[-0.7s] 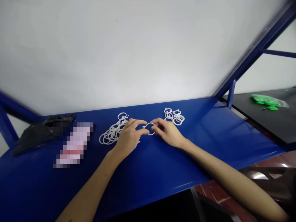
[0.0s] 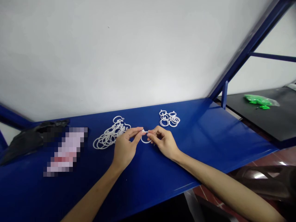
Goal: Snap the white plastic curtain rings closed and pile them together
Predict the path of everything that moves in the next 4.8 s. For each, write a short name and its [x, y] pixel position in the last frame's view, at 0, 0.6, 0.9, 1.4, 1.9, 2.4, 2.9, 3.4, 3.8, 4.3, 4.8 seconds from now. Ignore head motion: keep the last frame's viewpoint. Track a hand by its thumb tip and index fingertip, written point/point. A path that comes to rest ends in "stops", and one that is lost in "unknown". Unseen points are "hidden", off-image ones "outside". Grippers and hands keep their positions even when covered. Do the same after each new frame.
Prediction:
white plastic curtain ring: [146, 138] [157, 125] [174, 109] [172, 112] [170, 112] [170, 112] [170, 112] [170, 112] [170, 112] [170, 112] hidden
white plastic curtain ring: hidden hidden hidden hidden [122, 123] [140, 126] [147, 137] [177, 111] [175, 115] hidden hidden
left hand: [143, 132]/[143, 129] [137, 130]/[139, 123] [125, 127]/[123, 125] [127, 126]/[127, 126] [123, 124]/[124, 121] [135, 125]/[135, 121] [144, 135]/[147, 132] [128, 126]/[128, 121] [127, 129]/[128, 129] [124, 124]/[125, 122] [126, 121]/[128, 118]
right hand: [148, 134]/[151, 136] [157, 121]/[159, 125] [177, 108]/[176, 108] [171, 108]/[171, 110] [171, 107]/[170, 108] [148, 129]/[146, 122] [151, 137]/[149, 139] [178, 109]/[177, 110] [177, 112]/[176, 113] [180, 110]/[179, 112] [159, 122]/[158, 116]

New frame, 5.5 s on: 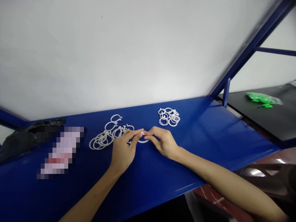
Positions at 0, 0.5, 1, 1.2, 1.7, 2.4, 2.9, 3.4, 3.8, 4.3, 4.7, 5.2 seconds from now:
white plastic curtain ring: [143, 137] [144, 138] [180, 116] [181, 117] [180, 117] [180, 117] [180, 117] [180, 117] [180, 117] [180, 117] hidden hidden
white plastic curtain ring: [129, 128] [129, 128] [129, 127] [129, 129] [129, 127] [145, 135] [149, 135] [148, 136] [146, 134] [144, 140] [164, 116] [163, 114]
left hand: [141, 133]/[144, 130] [142, 135]/[147, 132] [130, 131]/[129, 128] [129, 131]/[129, 130] [128, 128]/[129, 128] [143, 134]/[143, 130] [144, 135]/[143, 134] [142, 130]/[141, 128] [143, 131]/[142, 134] [140, 135]/[141, 141] [127, 134]/[135, 130] [124, 137]/[130, 132]
right hand: [146, 136]/[145, 138] [147, 140]/[144, 141] [183, 113]/[182, 113] [182, 114]/[182, 115] [186, 112]/[184, 114] [146, 141]/[143, 136] [148, 131]/[152, 132] [147, 134]/[145, 132] [148, 133]/[146, 129] [147, 140]/[146, 143] [162, 116]/[161, 116] [165, 112]/[164, 111]

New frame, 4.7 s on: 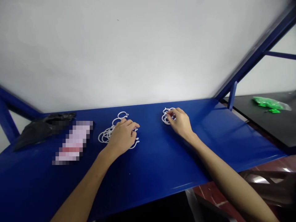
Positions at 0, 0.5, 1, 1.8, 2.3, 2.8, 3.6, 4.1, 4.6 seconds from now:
white plastic curtain ring: [133, 143] [133, 143] [139, 141] [147, 132] [150, 131] [169, 113] hidden hidden hidden
white plastic curtain ring: [123, 115] [123, 115] [123, 115] [123, 115] [123, 115] [123, 115] [126, 115] [147, 130] [148, 134]
left hand: [133, 130]/[140, 127] [130, 132]/[137, 129] [138, 135]/[138, 138] [144, 129]/[146, 127] [145, 130]/[145, 127] [126, 121]/[126, 121] [126, 118]/[128, 119] [144, 126]/[146, 126] [145, 131]/[148, 130]
right hand: [168, 115]/[166, 115] [170, 111]/[169, 111] [154, 127]/[152, 126] [150, 130]/[149, 132] [153, 128]/[151, 129] [170, 111]/[169, 110] [157, 122]/[155, 118] [151, 129]/[150, 125] [151, 134]/[148, 136]

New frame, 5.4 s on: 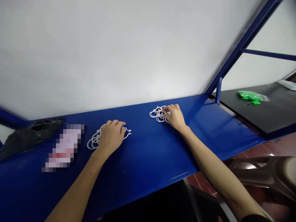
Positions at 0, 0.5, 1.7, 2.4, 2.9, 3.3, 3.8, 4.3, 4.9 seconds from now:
white plastic curtain ring: hidden [123, 128] [138, 132] [140, 134] [167, 115] [169, 115] hidden hidden hidden
white plastic curtain ring: hidden hidden hidden hidden hidden [126, 132] [129, 129] [133, 127] [142, 127]
white plastic curtain ring: hidden hidden hidden hidden hidden hidden [123, 135] [130, 132] [139, 133]
left hand: [124, 127]/[125, 125] [120, 128]/[123, 125] [138, 125]/[139, 125] [137, 129]/[141, 130] [128, 129]/[133, 120] [126, 129]/[128, 129] [126, 126]/[124, 128] [131, 125]/[127, 126] [140, 133]/[139, 135]
right hand: [164, 111]/[163, 112] [160, 114]/[159, 114] [142, 130]/[142, 131] [143, 136]/[140, 137] [163, 111]/[160, 112] [167, 113]/[165, 114] [166, 112]/[164, 112] [146, 127]/[144, 121] [144, 125]/[145, 125]

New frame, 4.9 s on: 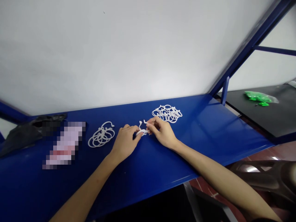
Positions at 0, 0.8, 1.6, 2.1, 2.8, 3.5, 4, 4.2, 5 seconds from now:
white plastic curtain ring: [144, 126] [151, 124] [143, 134] [163, 109] [161, 108] hidden hidden hidden hidden
white plastic curtain ring: [142, 132] [137, 127] [133, 124] [132, 126] [132, 127] [141, 130] [143, 135] [143, 134] [173, 108]
left hand: [142, 133]/[141, 135] [133, 128]/[137, 129] [139, 128]/[142, 131] [133, 126]/[135, 121] [136, 129]/[135, 129] [139, 123]/[140, 126] [141, 128]/[144, 131] [141, 129]/[144, 130] [115, 125]/[116, 122]
right hand: [147, 125]/[148, 124] [154, 121]/[156, 124] [146, 132]/[147, 137] [162, 107]/[162, 110] [160, 105]/[162, 105] [145, 126]/[144, 125] [145, 133]/[144, 137] [144, 133]/[143, 135] [172, 106]/[171, 107]

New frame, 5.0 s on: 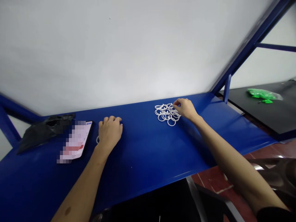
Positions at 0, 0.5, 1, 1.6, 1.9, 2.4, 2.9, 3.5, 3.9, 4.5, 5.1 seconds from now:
white plastic curtain ring: hidden hidden [137, 121] [141, 125] [142, 126] [148, 131] [147, 130] [149, 133] [177, 109] [176, 109] hidden
left hand: [121, 123]/[121, 121] [121, 122]/[120, 120] [134, 118]/[138, 117] [140, 122]/[143, 121] [141, 122]/[144, 123] [146, 124]/[147, 125] [146, 125]/[147, 128] [145, 129]/[148, 133] [132, 122]/[133, 118] [116, 123]/[118, 122] [121, 129]/[123, 132]
right hand: [175, 105]/[174, 106] [171, 106]/[171, 105] [152, 124]/[149, 121] [170, 114]/[169, 114] [169, 114]/[167, 114] [151, 129]/[149, 125] [150, 130]/[148, 130] [153, 132]/[149, 135] [173, 108]/[170, 109] [174, 106]/[173, 108] [160, 119]/[159, 121]

